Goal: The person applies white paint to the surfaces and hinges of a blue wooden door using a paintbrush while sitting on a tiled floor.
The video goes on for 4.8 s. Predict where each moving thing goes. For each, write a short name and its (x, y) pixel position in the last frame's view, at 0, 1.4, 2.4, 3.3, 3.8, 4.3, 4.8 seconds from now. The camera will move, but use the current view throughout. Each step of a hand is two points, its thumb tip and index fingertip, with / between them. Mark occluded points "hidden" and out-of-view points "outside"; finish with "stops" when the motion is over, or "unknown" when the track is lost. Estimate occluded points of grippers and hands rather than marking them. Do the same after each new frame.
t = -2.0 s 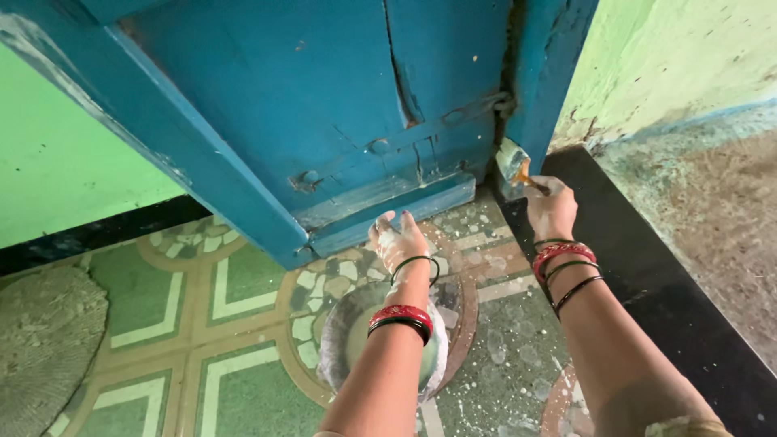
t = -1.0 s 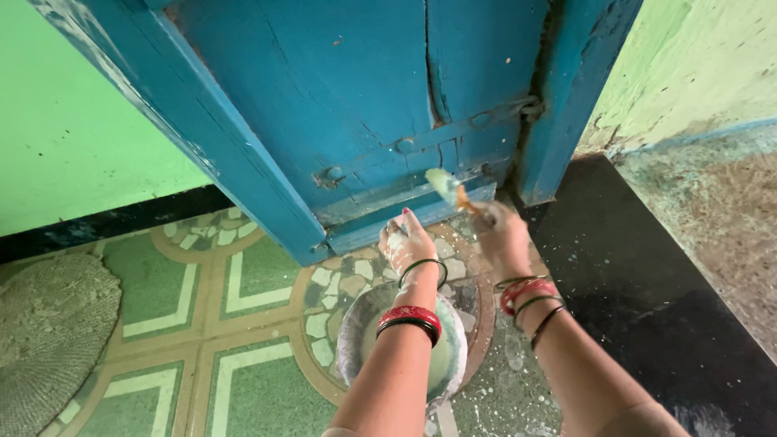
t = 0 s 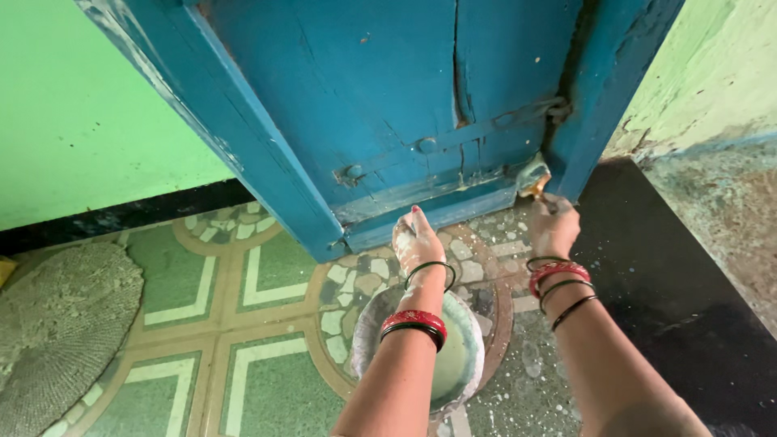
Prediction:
paintbrush with orange handle: (535, 185) (466, 199) (563, 179) (401, 228) (380, 233) (373, 235) (371, 224)
left hand: (413, 208)/(414, 215) (411, 208)/(412, 216) (409, 213)/(408, 220) (364, 222)/(368, 232) (338, 234)/(347, 240) (349, 239)/(357, 245) (356, 244)/(359, 248)
right hand: (539, 203)/(544, 198) (469, 224)/(476, 223) (574, 196)/(577, 193) (393, 245)/(405, 241) (376, 256)/(382, 254) (387, 240)/(388, 250) (392, 225)/(401, 238)

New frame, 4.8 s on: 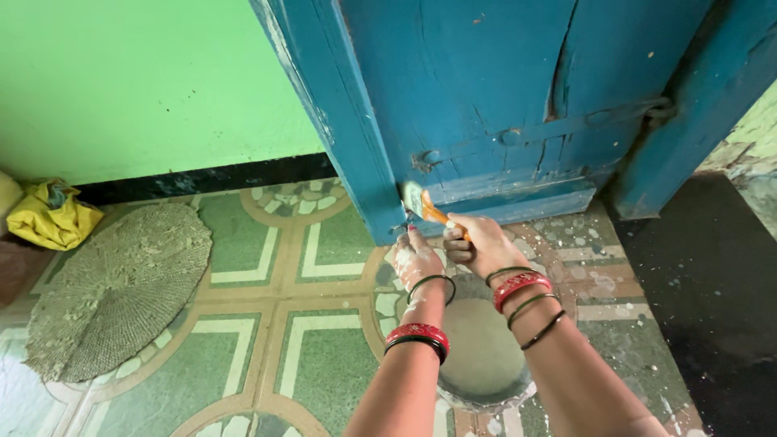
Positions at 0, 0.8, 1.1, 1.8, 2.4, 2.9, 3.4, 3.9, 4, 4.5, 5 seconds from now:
paintbrush with orange handle: (430, 210) (437, 226) (432, 209) (437, 155) (435, 163) (433, 160) (446, 174) (461, 148) (453, 135) (435, 167) (425, 141)
left hand: (411, 228)/(411, 233) (403, 229)/(408, 238) (404, 229)/(402, 234) (415, 195)/(440, 199) (440, 171)/(445, 179) (438, 162)/(442, 169) (444, 165)/(446, 186) (387, 156)/(399, 157) (371, 154)/(373, 160) (353, 126)/(325, 141) (382, 120)/(305, 124)
right hand: (451, 214)/(458, 227) (456, 229)/(455, 238) (458, 215)/(446, 227) (470, 173)/(448, 183) (466, 178)/(455, 193) (448, 199)/(443, 174) (449, 178)/(451, 167) (491, 148)/(496, 153) (482, 140)/(491, 143) (456, 165)/(463, 168) (453, 147)/(453, 149)

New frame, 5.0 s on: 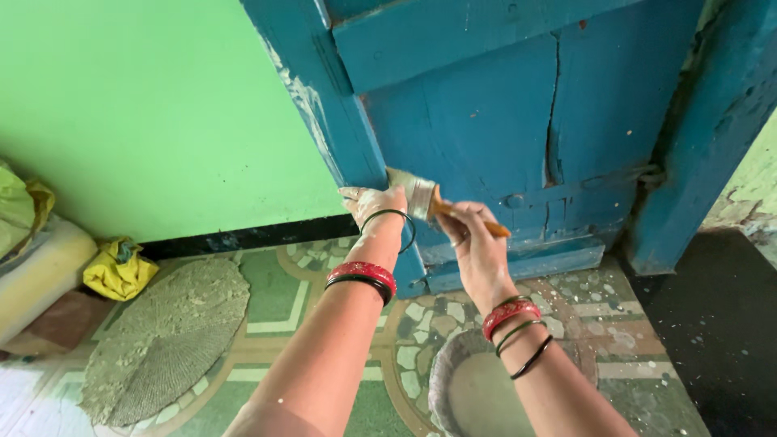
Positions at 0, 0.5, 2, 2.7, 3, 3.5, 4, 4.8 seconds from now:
paintbrush with orange handle: (435, 203) (448, 208) (447, 188) (448, 210) (435, 222) (449, 259) (432, 196) (454, 221)
left hand: (399, 185)/(332, 190) (405, 211)/(351, 187) (372, 218)/(369, 174) (376, 220)/(370, 172) (377, 222)/(372, 176) (376, 223)/(372, 179) (381, 231)/(374, 187) (379, 235)/(374, 187)
right hand: (461, 207)/(461, 209) (467, 210)/(463, 209) (468, 198)/(467, 197) (463, 217)/(463, 217) (448, 231)/(447, 231) (456, 257)/(455, 255) (450, 197)/(446, 197) (471, 233)/(472, 228)

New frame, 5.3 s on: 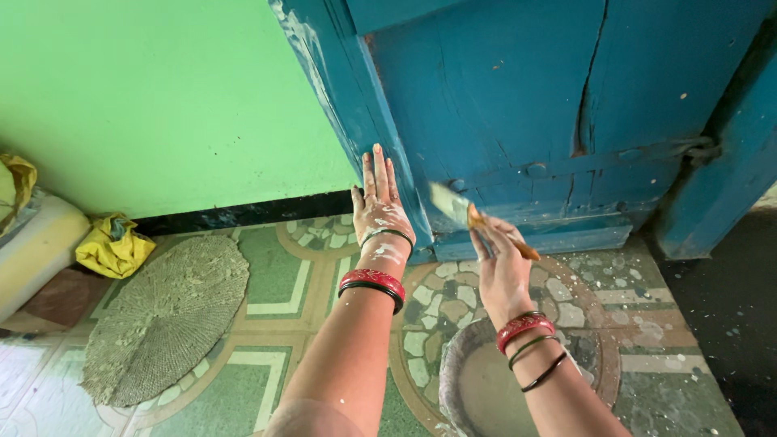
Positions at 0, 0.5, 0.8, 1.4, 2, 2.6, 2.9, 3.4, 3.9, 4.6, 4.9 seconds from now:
paintbrush with orange handle: (471, 216) (464, 234) (444, 223) (444, 227) (453, 233) (454, 240) (466, 238) (448, 218) (441, 156) (453, 192) (465, 234)
right hand: (489, 225)/(493, 224) (478, 241)/(482, 239) (460, 232)/(462, 234) (459, 240)/(455, 235) (470, 241)/(465, 234) (469, 247)/(464, 241) (478, 238)/(473, 236) (456, 213)/(451, 210) (466, 160)/(458, 157) (474, 200)/(470, 198) (481, 235)/(477, 233)

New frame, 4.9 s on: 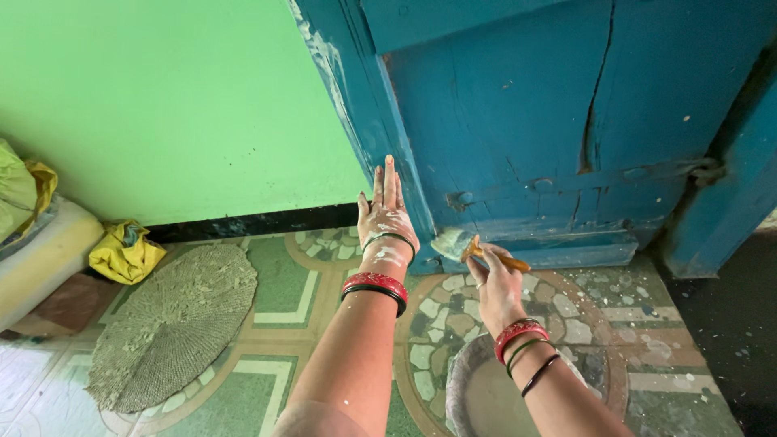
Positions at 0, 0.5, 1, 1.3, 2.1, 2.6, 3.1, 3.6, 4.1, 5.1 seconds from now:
paintbrush with orange handle: (472, 248) (459, 181) (460, 192) (465, 226) (461, 202) (463, 223) (465, 208) (463, 181) (468, 219) (470, 227)
left hand: (397, 224)/(391, 170) (390, 223)/(382, 192) (390, 228)/(381, 195) (389, 226)/(383, 189) stops
right hand: (488, 249)/(485, 247) (481, 187)/(475, 185) (482, 201)/(479, 199) (483, 228)/(478, 228) (480, 208)/(476, 206) (481, 225)/(478, 223) (484, 215)/(482, 213) (487, 195)/(481, 190) (483, 225)/(479, 220) (486, 231)/(484, 228)

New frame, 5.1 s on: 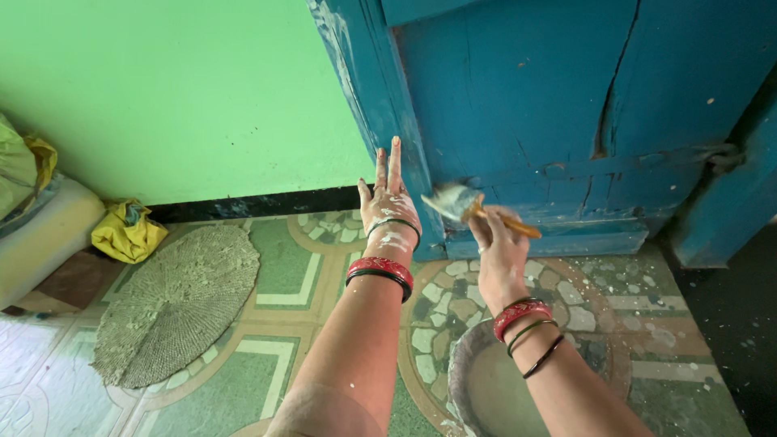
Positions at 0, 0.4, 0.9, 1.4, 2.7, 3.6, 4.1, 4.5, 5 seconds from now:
paintbrush with orange handle: (475, 210) (471, 209) (476, 224) (476, 223) (477, 239) (466, 250) (469, 244) (467, 227) (465, 201)
left hand: (397, 208)/(391, 173) (399, 204)/(392, 169) (399, 205)/(391, 168) (398, 206)/(393, 170) (401, 199)/(395, 170) (419, 210)/(395, 173) (402, 205)/(396, 174) (398, 208)/(392, 171) (397, 210)/(391, 175)
right hand: (491, 214)/(489, 211) (490, 216)/(488, 213) (493, 229)/(491, 225) (494, 231)/(492, 227) (494, 242)/(498, 240) (476, 250)/(473, 250) (485, 242)/(482, 245) (488, 227)/(483, 228) (491, 202)/(484, 203)

